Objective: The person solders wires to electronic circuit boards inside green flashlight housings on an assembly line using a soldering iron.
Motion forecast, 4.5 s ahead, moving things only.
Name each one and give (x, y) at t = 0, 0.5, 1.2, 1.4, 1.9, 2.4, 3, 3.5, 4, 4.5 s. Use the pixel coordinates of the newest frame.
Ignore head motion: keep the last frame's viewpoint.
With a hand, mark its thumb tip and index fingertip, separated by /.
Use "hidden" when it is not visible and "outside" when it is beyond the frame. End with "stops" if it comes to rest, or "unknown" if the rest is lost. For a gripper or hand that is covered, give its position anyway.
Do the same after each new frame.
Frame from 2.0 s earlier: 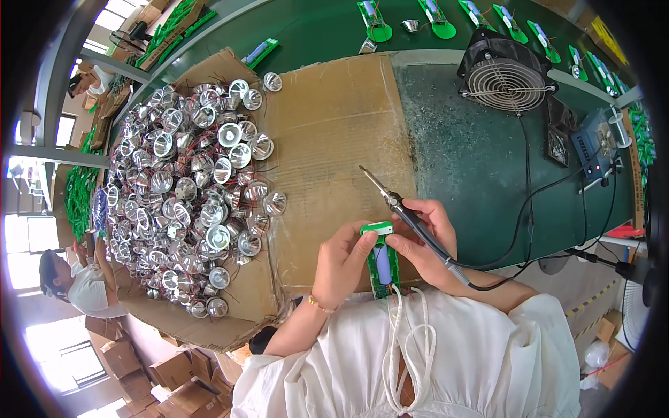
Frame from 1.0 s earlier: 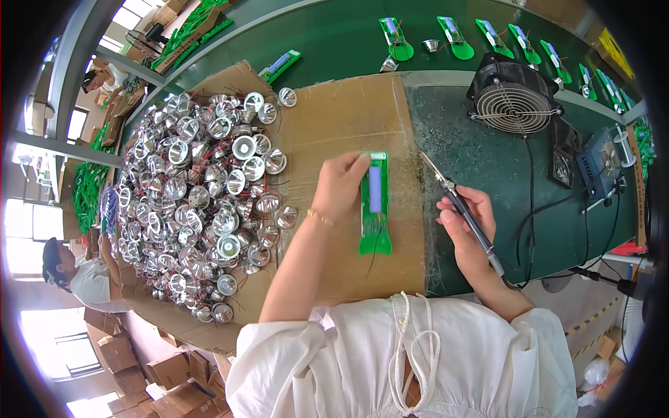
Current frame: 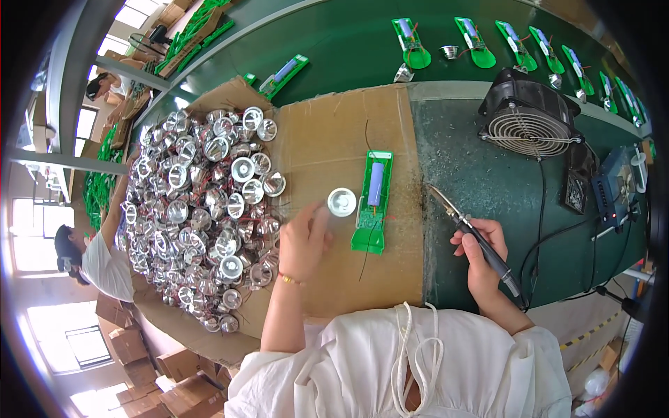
soldering iron: (481, 243) (476, 248) (450, 264) (445, 256) (446, 257) (451, 260) (464, 267) (463, 268) (465, 270) (442, 268)
silver reflector cup with wires: (342, 202) (334, 206) (360, 266) (361, 266) (360, 266) (359, 267) (353, 265) (359, 269) (332, 257) (337, 254)
left hand: (323, 213)/(319, 203) (338, 227)/(342, 221) (367, 235)/(362, 237) (368, 235)/(361, 237) (368, 236)/(360, 240) (367, 235)/(359, 240) (323, 229)/(319, 228) (360, 245)/(347, 244) (344, 249)/(337, 251) (357, 239)/(353, 238)
right hand: (467, 235)/(470, 221) (467, 244)/(470, 231) (429, 260)/(439, 253) (426, 251)/(434, 246) (426, 247)/(433, 246) (431, 250)/(439, 246) (445, 258)/(453, 253) (446, 261)/(453, 256) (445, 263)/(452, 258) (422, 265)/(431, 256)

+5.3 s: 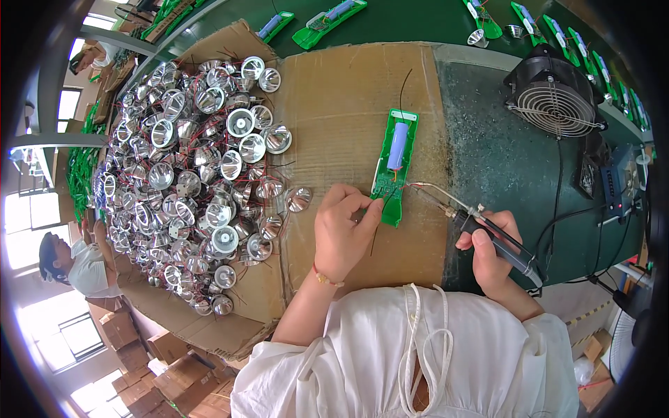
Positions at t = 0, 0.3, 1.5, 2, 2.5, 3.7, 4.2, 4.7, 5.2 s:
soldering iron: (489, 239) (492, 237) (518, 215) (512, 219) (498, 246) (492, 237) (488, 243) (484, 240) (495, 237)
green flashlight housing with battery: (329, 23) (329, 23) (389, 119) (399, 170) stops
silver reflector cup with wires: (358, 216) (359, 216) (431, 30) stops
silver reflector cup with wires: (299, 199) (299, 199) (299, 199) (299, 199) (375, 245) (387, 247) (394, 249) stops
left hand: (378, 201)/(371, 203) (377, 201)/(370, 203) (401, 164)/(377, 136) (315, 238)/(310, 232) (368, 218)/(365, 213) (389, 205)/(380, 210) (398, 214)/(392, 215) (399, 208)/(389, 214) (397, 208)/(388, 215)
right hand: (478, 230)/(481, 222) (481, 227)/(484, 220) (505, 200)/(506, 199) (503, 207)/(502, 203) (478, 236)/(484, 227) (472, 225)/(477, 223) (466, 233)/(474, 228) (462, 229)/(468, 227) (478, 225)/(484, 221)

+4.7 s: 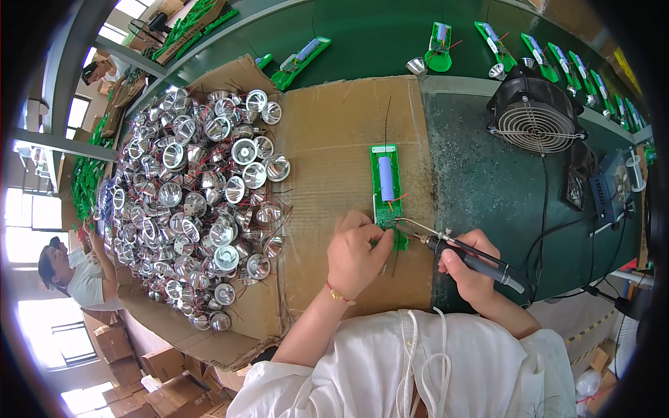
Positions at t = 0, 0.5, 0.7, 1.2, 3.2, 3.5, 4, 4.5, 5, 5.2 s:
soldering iron: (468, 258) (480, 255) (486, 252) (494, 240) (464, 260) (459, 255) (459, 249) (466, 255) (457, 252) (458, 251)
green flashlight housing with battery: (389, 196) (389, 196) (387, 198) (389, 109) (416, 58) stops
silver reflector cup with wires: (383, 268) (382, 269) (382, 269) (381, 161) (381, 75) stops
left hand: (388, 232)/(379, 239) (387, 232)/(378, 240) (386, 236)/(380, 240) (375, 134)/(371, 142) (360, 239)/(359, 236) (364, 229)/(359, 232) stops
right hand: (447, 249)/(453, 247) (462, 245)/(468, 241) (468, 241)/(473, 237) (476, 226)/(481, 225) (441, 251)/(449, 245) (432, 244)/(440, 241) (434, 238)/(441, 236) (442, 244)/(449, 240) (430, 241)/(438, 238) (433, 240)/(440, 237)

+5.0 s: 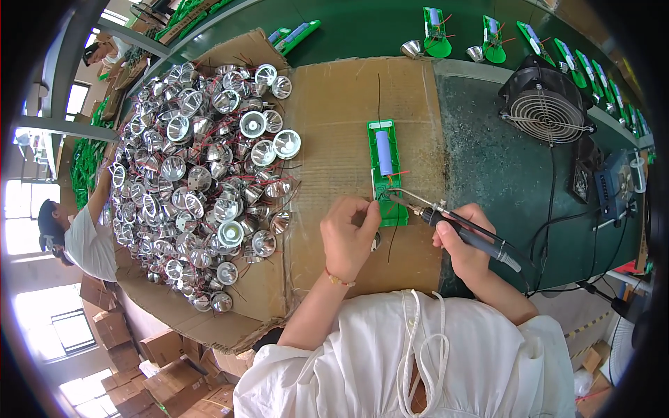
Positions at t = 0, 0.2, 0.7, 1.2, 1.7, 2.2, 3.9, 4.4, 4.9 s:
soldering iron: (468, 233) (469, 232) (476, 237) (475, 238) (470, 237) (479, 236) (502, 229) (506, 226) (500, 242)
green flashlight housing with battery: (299, 37) (299, 37) (299, 37) (299, 37) (299, 37) (299, 37) (340, 81) (388, 179) (388, 179)
silver reflector cup with wires: (375, 241) (375, 241) (375, 241) (372, 235) hidden hidden (387, 55) stops
left hand: (374, 202)/(368, 207) (373, 202)/(367, 208) (372, 200)/(366, 206) (370, 200)/(364, 203) (386, 206)/(378, 208) (386, 205)/(377, 209) (340, 109)/(331, 115) (322, 219)/(310, 222) (318, 202)/(313, 202)
right hand: (441, 221)/(449, 218) (445, 219)/(451, 218) (452, 225)/(459, 222) (453, 226)/(460, 223) (448, 226)/(455, 223) (460, 225)/(467, 221) (481, 215)/(485, 214) (492, 211)/(494, 211) (485, 227)/(489, 223)

